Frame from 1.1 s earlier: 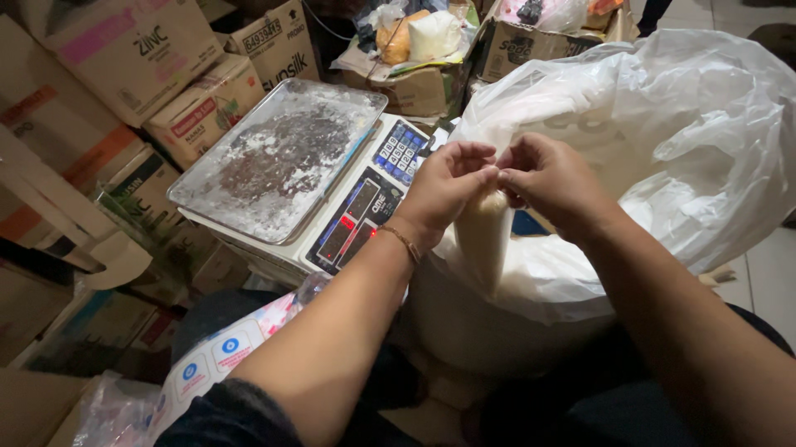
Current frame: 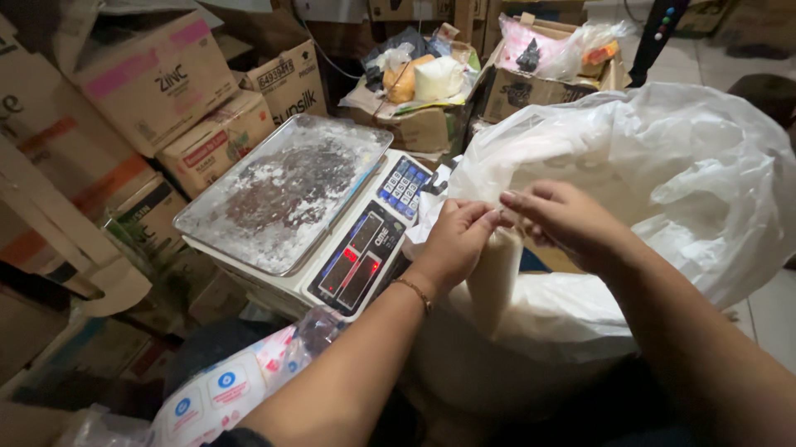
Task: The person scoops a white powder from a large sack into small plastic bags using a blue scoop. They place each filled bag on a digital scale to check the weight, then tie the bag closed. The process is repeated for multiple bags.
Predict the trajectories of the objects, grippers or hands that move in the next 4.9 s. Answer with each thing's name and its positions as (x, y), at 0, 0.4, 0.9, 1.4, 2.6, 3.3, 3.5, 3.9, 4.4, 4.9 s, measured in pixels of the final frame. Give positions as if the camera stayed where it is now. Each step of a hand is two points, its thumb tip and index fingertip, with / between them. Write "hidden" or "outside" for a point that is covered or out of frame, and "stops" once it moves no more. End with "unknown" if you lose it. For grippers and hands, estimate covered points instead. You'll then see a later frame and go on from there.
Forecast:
small filled bag of powder: (494, 276) (498, 278) (508, 280) (544, 241) hidden hidden hidden hidden hidden hidden
printed pack of plastic bags: (239, 382) (239, 382) (239, 382) (239, 382) (239, 382) (239, 382) (239, 382) (239, 382) (248, 416) (240, 439)
left hand: (495, 218)/(502, 218) (500, 220)/(504, 216) (509, 221)/(514, 227) (516, 143)/(541, 142) (623, 321)/(604, 259) (586, 289)/(573, 232) (544, 278)/(534, 220) (364, 284)/(373, 269) (206, 346)/(212, 334) (210, 351)/(216, 339)
right hand: (508, 198)/(510, 212) (503, 199)/(499, 216) (525, 199)/(528, 216) (570, 253)/(531, 219) (669, 252)/(675, 253) (757, 134)/(761, 121) (702, 84)/(695, 65) (387, 265)/(377, 264) (286, 387)/(262, 358) (276, 406)/(285, 393)

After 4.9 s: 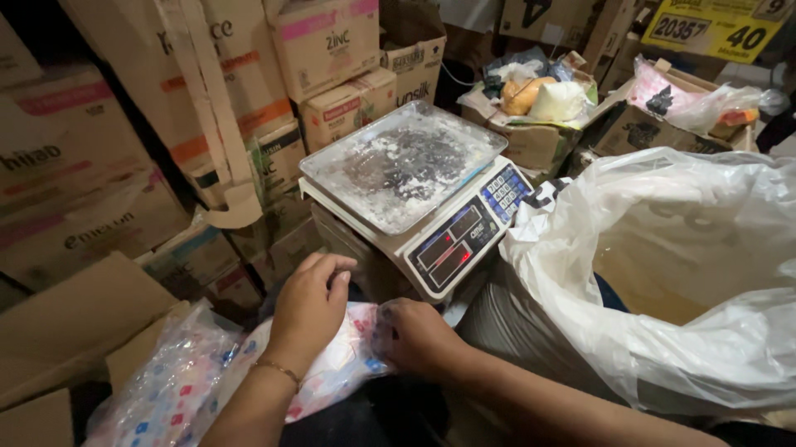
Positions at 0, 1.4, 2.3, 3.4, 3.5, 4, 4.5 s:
printed pack of plastic bags: (330, 363) (303, 338) stops
empty clear plastic bag: hidden (614, 246) (559, 296) (557, 319) (544, 318) (543, 312) (538, 319)
left hand: (344, 274)/(349, 265) (614, 263)/(597, 253) (568, 247)/(553, 257) (539, 283)/(562, 288) (533, 279)/(557, 282) (536, 281)/(559, 270) (537, 283)/(562, 279)
right hand: (376, 342)/(384, 335) (649, 254)/(629, 242) (565, 288)/(596, 297) (586, 300)/(558, 300) (602, 270)/(583, 272) (590, 260)/(591, 244) (612, 276)/(616, 255)

